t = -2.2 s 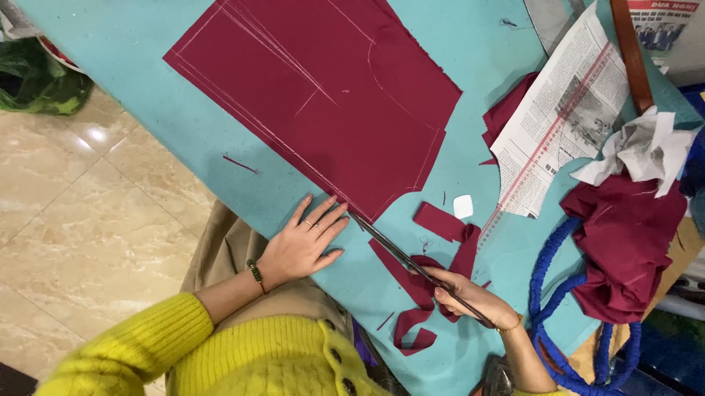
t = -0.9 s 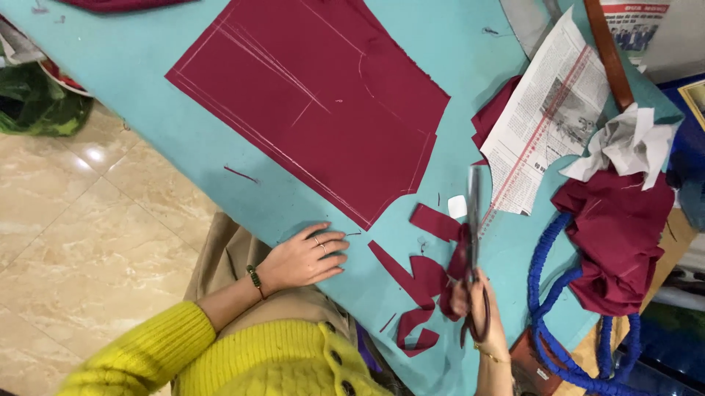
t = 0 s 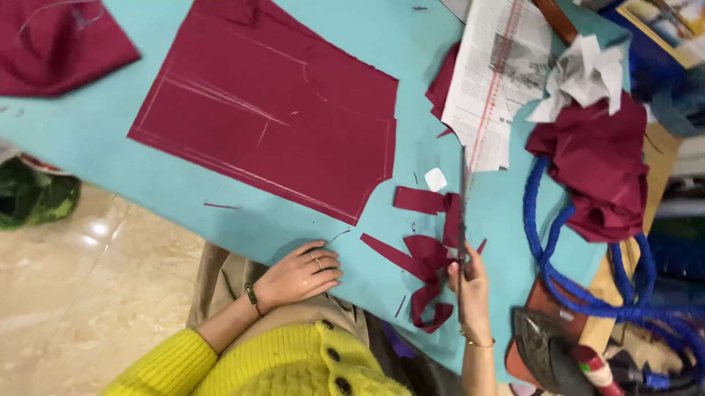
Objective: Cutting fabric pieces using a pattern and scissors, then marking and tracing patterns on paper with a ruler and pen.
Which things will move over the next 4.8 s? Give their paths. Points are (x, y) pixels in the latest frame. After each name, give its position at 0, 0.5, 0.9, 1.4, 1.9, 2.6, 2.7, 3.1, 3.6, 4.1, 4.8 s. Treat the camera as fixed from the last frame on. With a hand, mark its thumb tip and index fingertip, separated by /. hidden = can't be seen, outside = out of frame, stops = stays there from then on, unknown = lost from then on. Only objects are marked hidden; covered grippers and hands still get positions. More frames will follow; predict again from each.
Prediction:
large dark tailor's scissors: (462, 244) (389, 263) (315, 290) (264, 305) (208, 295) (193, 204) (202, 199) (250, 184) (244, 184) (217, 203) (227, 185)
left hand: (339, 281)/(338, 276) (271, 250)/(274, 247) (228, 241)/(233, 242) (253, 202)/(264, 205) (278, 184)/(274, 194) (287, 191)/(287, 191) (287, 192)/(288, 193) (291, 186)/(293, 189) (290, 186)/(293, 185) (287, 185)/(281, 185) (289, 186)/(288, 187)
right hand: (453, 264)/(461, 244) (376, 281)/(379, 262) (298, 299)/(308, 281) (241, 322)/(261, 292) (195, 317)/(216, 277) (188, 217)/(209, 191) (197, 211)/(217, 188) (246, 193)/(229, 166) (240, 183)/(252, 177) (209, 203)/(230, 197) (221, 185)/(242, 179)

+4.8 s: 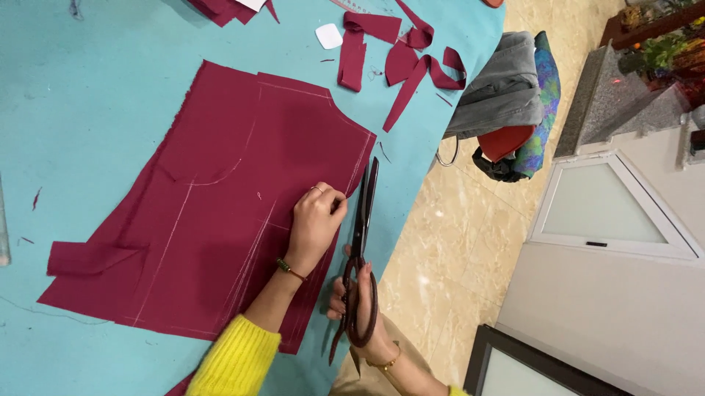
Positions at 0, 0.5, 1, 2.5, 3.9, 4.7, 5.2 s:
large dark tailor's scissors: (358, 257) (344, 229) (341, 224) (348, 222) (426, 182) outside outside
left hand: (342, 200)/(342, 201) (342, 198)/(343, 203) (342, 197)/(342, 201) (346, 199)/(345, 198) (374, 256)/(348, 221) (333, 296)/(289, 308) (307, 340)/(266, 365)
right hand: (368, 262)/(342, 245) (354, 230)/(330, 239) (347, 221)/(330, 246) (360, 217)/(334, 231) (422, 211)/(423, 181) outside (338, 24)/outside

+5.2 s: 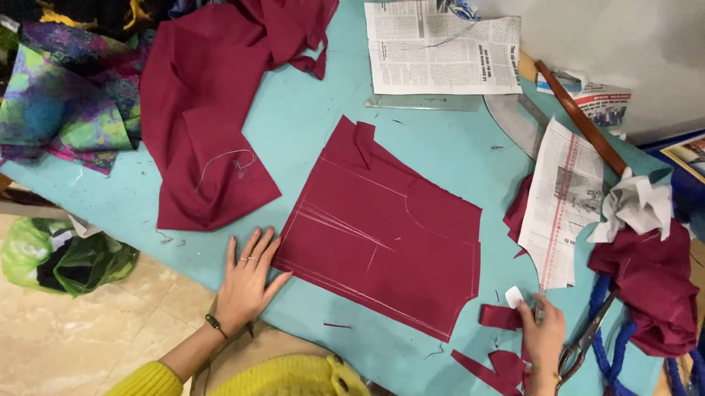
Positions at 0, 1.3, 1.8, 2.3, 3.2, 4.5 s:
white tailor's chalk: (514, 297) (540, 296) (545, 297) (565, 286) (408, 258) (412, 254)
clear ruler with red markings: (559, 215) (559, 215) (559, 215) (561, 223) (345, 239) (341, 234)
left hand: (291, 274)/(278, 239) (272, 193)/(272, 180) unknown
right hand: (522, 306)/(538, 297) (536, 288)/(539, 298) (538, 289)/(547, 303) (572, 280)/(562, 294) (409, 253)/(409, 266) (417, 253)/(414, 258)

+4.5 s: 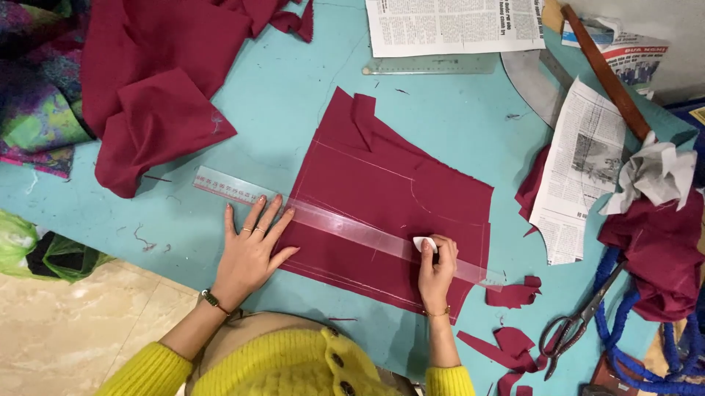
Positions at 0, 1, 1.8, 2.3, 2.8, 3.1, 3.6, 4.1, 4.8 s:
white tailor's chalk: (424, 244) (385, 132) (594, 216) (389, 174) (406, 222) (395, 220) stops
long burgundy fabric offcut: (408, 157) (396, 153) (608, 245) stops
left hand: (298, 247)/(295, 211) (335, 267)/(335, 231) (335, 270)/(335, 228) (334, 272)/(335, 231) (334, 270)/(335, 228) (335, 268)/(335, 230) (349, 257)/(345, 231) (418, 178)/(422, 181) (399, 186)/(405, 188)
right hand: (428, 240)/(425, 245) (385, 123)/(384, 126) (589, 207)/(602, 214) (388, 169)/(389, 176) (405, 218)/(406, 224) (402, 215)/(405, 207) (541, 349)/(564, 348) (553, 327)/(573, 326) (548, 344)/(569, 345)

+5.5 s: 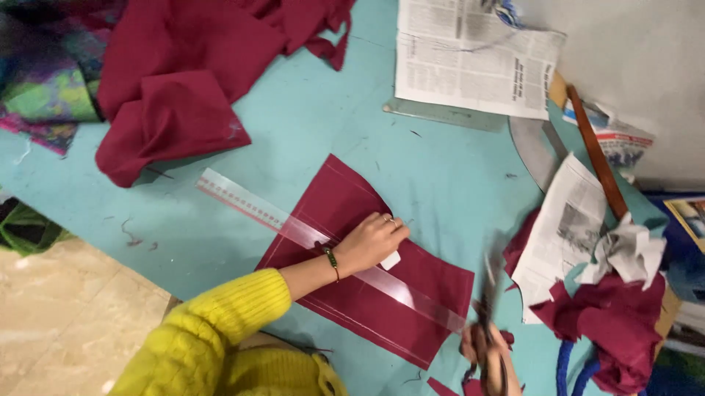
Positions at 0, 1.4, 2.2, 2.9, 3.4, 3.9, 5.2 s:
large dark tailor's scissors: (487, 314) (385, 202) (390, 204) (402, 198) (443, 188) stops
white tailor's chalk: (390, 260) (390, 260) (390, 260) (390, 260) (390, 260) (383, 256) (405, 286)
left hand: (391, 229)/(397, 238) (396, 235)/(392, 239) (395, 235)/(394, 238) (396, 235)/(397, 236) (359, 281)/(363, 272) (316, 294)/(321, 257) (274, 234)/(264, 210)
right hand: (498, 340)/(481, 318) (397, 226)/(390, 203) (396, 220)/(390, 201) (401, 219)/(404, 194) (449, 218)/(459, 193) (377, 266)/(394, 251) (408, 287)/(408, 285)

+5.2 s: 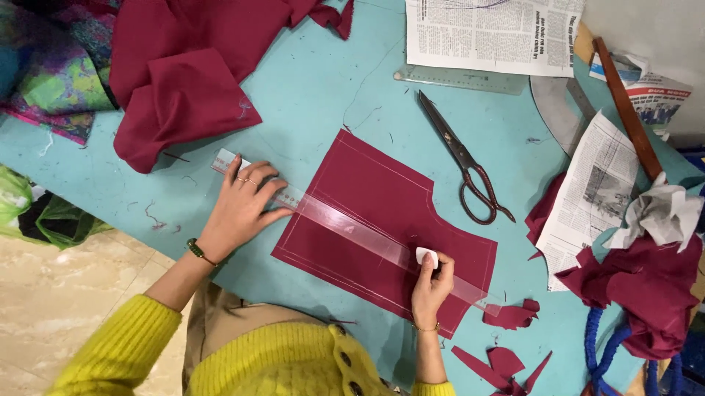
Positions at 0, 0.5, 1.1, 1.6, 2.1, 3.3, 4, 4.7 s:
white tailor's chalk: (426, 257) (431, 252) (399, 185) (346, 217) (357, 256) (355, 272) (332, 208) (434, 297)
clear ruler with red markings: (356, 232) (355, 229) (356, 230) (356, 232) (261, 180) stops
chalk-marked burgundy bodice panel: (380, 234) (380, 234) (380, 233) (369, 261) (372, 265) stops
left hand: (293, 210)/(281, 187) (294, 209)/(283, 183) (337, 271)/(345, 233) (342, 283)/(349, 238) (335, 279)/(335, 242) (343, 263)/(339, 224) (347, 279)/(354, 242) (337, 283)/(357, 257)
right hand: (430, 258)/(430, 256) (435, 252)/(433, 252) (399, 185)/(403, 184) (350, 218)/(353, 214) (355, 256)/(361, 253) (354, 273)/(362, 269) (333, 203)/(326, 201) (439, 289)/(437, 278)

